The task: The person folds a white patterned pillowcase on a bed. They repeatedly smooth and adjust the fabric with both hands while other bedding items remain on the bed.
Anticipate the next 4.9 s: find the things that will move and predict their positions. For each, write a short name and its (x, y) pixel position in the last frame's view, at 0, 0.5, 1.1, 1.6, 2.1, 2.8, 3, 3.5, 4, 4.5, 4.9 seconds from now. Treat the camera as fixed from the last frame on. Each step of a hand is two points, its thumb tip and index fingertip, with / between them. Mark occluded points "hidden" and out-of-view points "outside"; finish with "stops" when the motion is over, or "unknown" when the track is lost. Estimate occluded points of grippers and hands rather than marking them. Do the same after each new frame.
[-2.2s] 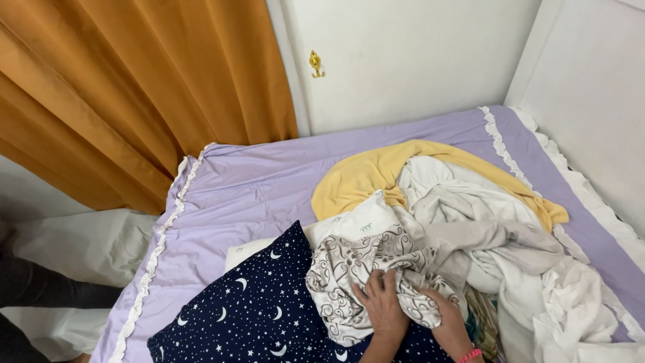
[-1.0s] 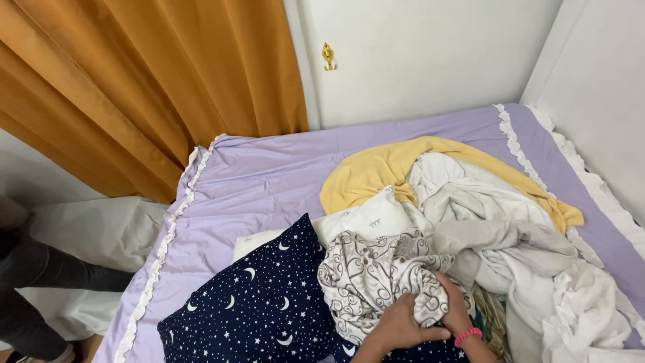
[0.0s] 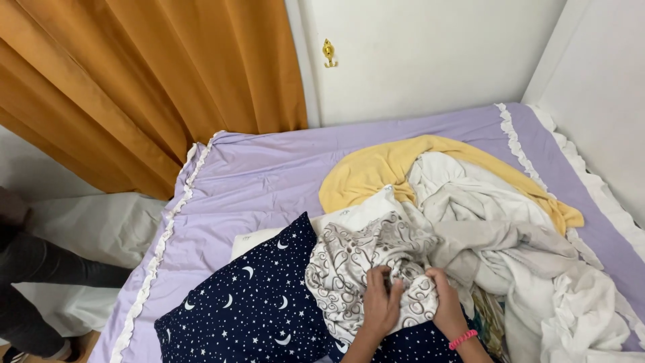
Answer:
white patterned pillowcase: (368, 272) (380, 283) (396, 278) (381, 276) (370, 281) (376, 275) (376, 273) (382, 271) (390, 272) (381, 273) (391, 267)
left hand: (406, 282)/(389, 266) (395, 261)/(376, 259) (360, 226)/(359, 242) (449, 329)/(420, 280) (436, 313)/(424, 297) (429, 305)/(409, 277) (423, 295)/(407, 279) (401, 286)/(396, 280) (400, 296)/(396, 277) (403, 319)/(399, 301) (355, 288)/(346, 278)
right hand: (421, 289)/(428, 274) (406, 316)/(406, 288) (460, 294)/(467, 282) (439, 287)/(440, 259) (423, 282)/(421, 272) (438, 300)/(441, 286) (433, 307)/(437, 292) (436, 302)/(435, 284) (427, 306)/(437, 284) (420, 277)/(421, 262) (436, 287)/(440, 277)

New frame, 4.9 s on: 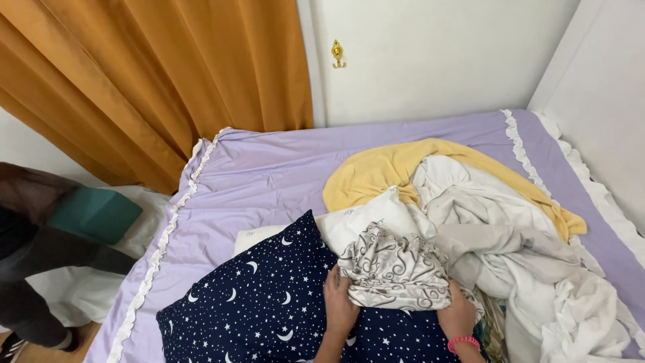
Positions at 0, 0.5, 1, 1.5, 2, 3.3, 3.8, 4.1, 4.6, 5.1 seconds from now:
white patterned pillowcase: (395, 270) (410, 272) (422, 276) (422, 276) (421, 274) (415, 274) (416, 274) (400, 275) (399, 278) (408, 277)
left hand: (359, 289)/(350, 279) (387, 296)/(377, 285) (424, 307)/(413, 298) (413, 314)/(406, 295) (398, 302)/(392, 291) (386, 286)/(369, 271) (370, 280)/(367, 280) (351, 307)/(342, 303) (368, 329)/(357, 305) (385, 275)/(356, 270)
right hand: (440, 291)/(443, 281) (403, 309)/(403, 258) (422, 311)/(416, 264) (429, 298)/(432, 287) (427, 298)/(437, 268) (408, 299)/(401, 282) (400, 324)/(403, 296) (399, 309)/(402, 272) (414, 309)/(394, 281) (420, 322)/(397, 290)

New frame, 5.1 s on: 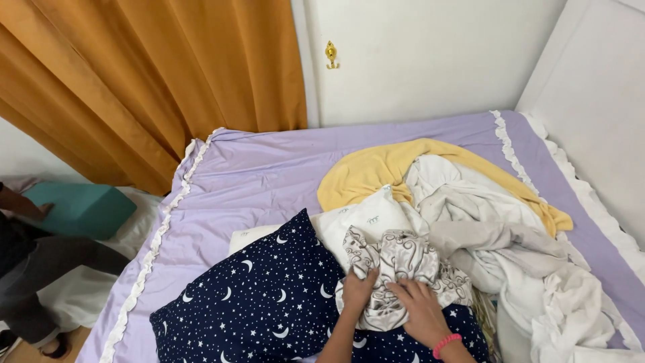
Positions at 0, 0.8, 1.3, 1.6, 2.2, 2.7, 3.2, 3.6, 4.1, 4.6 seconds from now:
white patterned pillowcase: (401, 272) (401, 273) (385, 274) (392, 279) (381, 279) (404, 265) (542, 205) (419, 244) (415, 245) (428, 264)
navy moon-and-star pillow: (408, 343) (408, 343) (408, 343) (408, 343) (408, 343) (451, 355) outside (501, 328) (505, 322) (505, 322)
left hand: (379, 270)/(350, 267) (353, 267)/(355, 260) (359, 274)/(340, 272) (345, 272)/(341, 270) (423, 327)/(411, 287) (451, 292)/(454, 274) (475, 269)/(456, 242) (393, 300)/(381, 276) (416, 303)/(399, 273) (415, 328)/(403, 308)
right hand: (413, 316)/(391, 285) (456, 232)/(455, 230) (421, 286)/(425, 283) (463, 299)/(465, 296) (436, 294)/(442, 283) (450, 304)/(455, 288) (486, 280)/(479, 262) (418, 305)/(406, 281) (450, 282)/(435, 260) (453, 311)/(450, 306)

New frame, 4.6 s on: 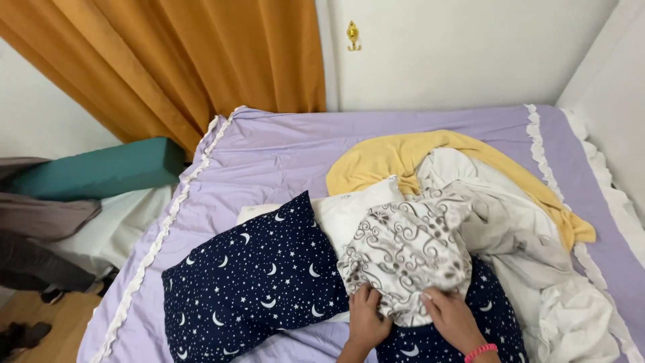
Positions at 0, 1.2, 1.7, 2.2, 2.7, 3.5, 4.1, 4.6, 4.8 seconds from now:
white patterned pillowcase: (408, 252) (383, 242) (389, 237) (401, 251) (459, 279) (449, 252) (457, 265) (439, 267) (433, 268)
navy moon-and-star pillow: (459, 325) (459, 325) (459, 325) (393, 326) (406, 362) outside outside stops
left hand: (387, 313)/(377, 292) (377, 305)/(368, 291) (402, 300)/(381, 281) (374, 304)/(353, 283) (412, 294)/(404, 271) (428, 302)/(422, 291) (435, 313)/(437, 297) (454, 326)/(438, 302) (429, 331)/(413, 292)
right hand: (425, 300)/(424, 296) (397, 265)/(395, 245) (429, 273)/(406, 258) (430, 327)/(433, 297) (448, 359)/(458, 331) (444, 288)/(430, 252) (451, 305)/(459, 283) (448, 287)/(454, 282) (448, 302)/(448, 284)

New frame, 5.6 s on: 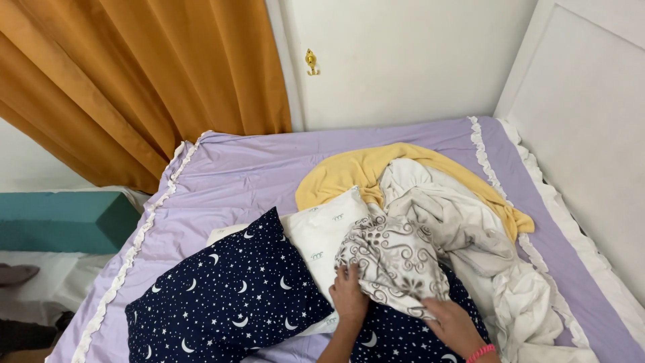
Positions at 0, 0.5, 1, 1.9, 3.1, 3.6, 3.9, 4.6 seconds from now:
white patterned pillowcase: (393, 262) (383, 263) (392, 265) (394, 269) (410, 264) (400, 267) stops
left hand: (360, 292)/(355, 265) (367, 309)/(369, 286) (393, 313)/(375, 279) (391, 308)/(386, 280) (411, 303)/(419, 277) (416, 297)/(398, 273) (426, 291)/(403, 264) (411, 280)/(401, 264)
right hand: (430, 320)/(423, 299) (426, 297)/(411, 277) (413, 317)/(413, 280) (432, 278)/(443, 256) (441, 314)/(441, 276) (449, 291)/(440, 271) (443, 302)/(437, 282) (454, 305)/(453, 277)

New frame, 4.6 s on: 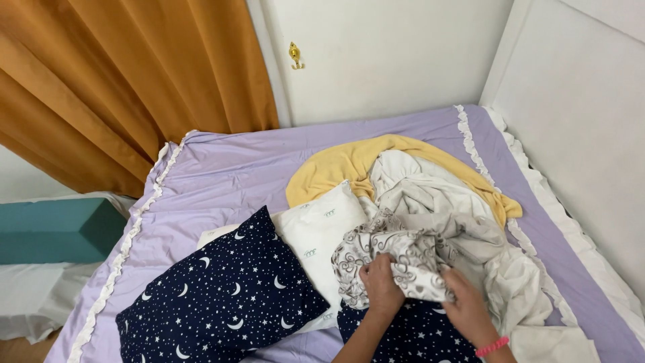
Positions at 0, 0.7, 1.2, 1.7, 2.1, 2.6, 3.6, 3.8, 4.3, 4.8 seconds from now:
white patterned pillowcase: (393, 260) (388, 258) (384, 258) (385, 257) (394, 262) (386, 266) (394, 273) (393, 272) (398, 278) (457, 202)
navy moon-and-star pillow: (415, 331) (415, 331) (415, 331) (415, 331) (415, 331) (415, 331) (415, 331) (415, 331) (420, 330) (544, 281)
left hand: (403, 275)/(393, 260) (393, 266)/(386, 254) (393, 268)/(388, 246) (384, 257)/(380, 245) (378, 302)/(368, 278) (397, 324)/(393, 308) (360, 328)/(352, 313) (351, 287)/(336, 286) (379, 284)/(355, 276) (410, 238)/(399, 219)
right hand: (446, 297)/(444, 270) (427, 277)/(424, 262) (421, 290)/(419, 266) (410, 301)/(408, 276) (457, 291)/(456, 278) (407, 272)/(406, 241) (441, 307)/(440, 278) (437, 268)/(447, 256) (431, 274)/(432, 267) (460, 237)/(466, 229)

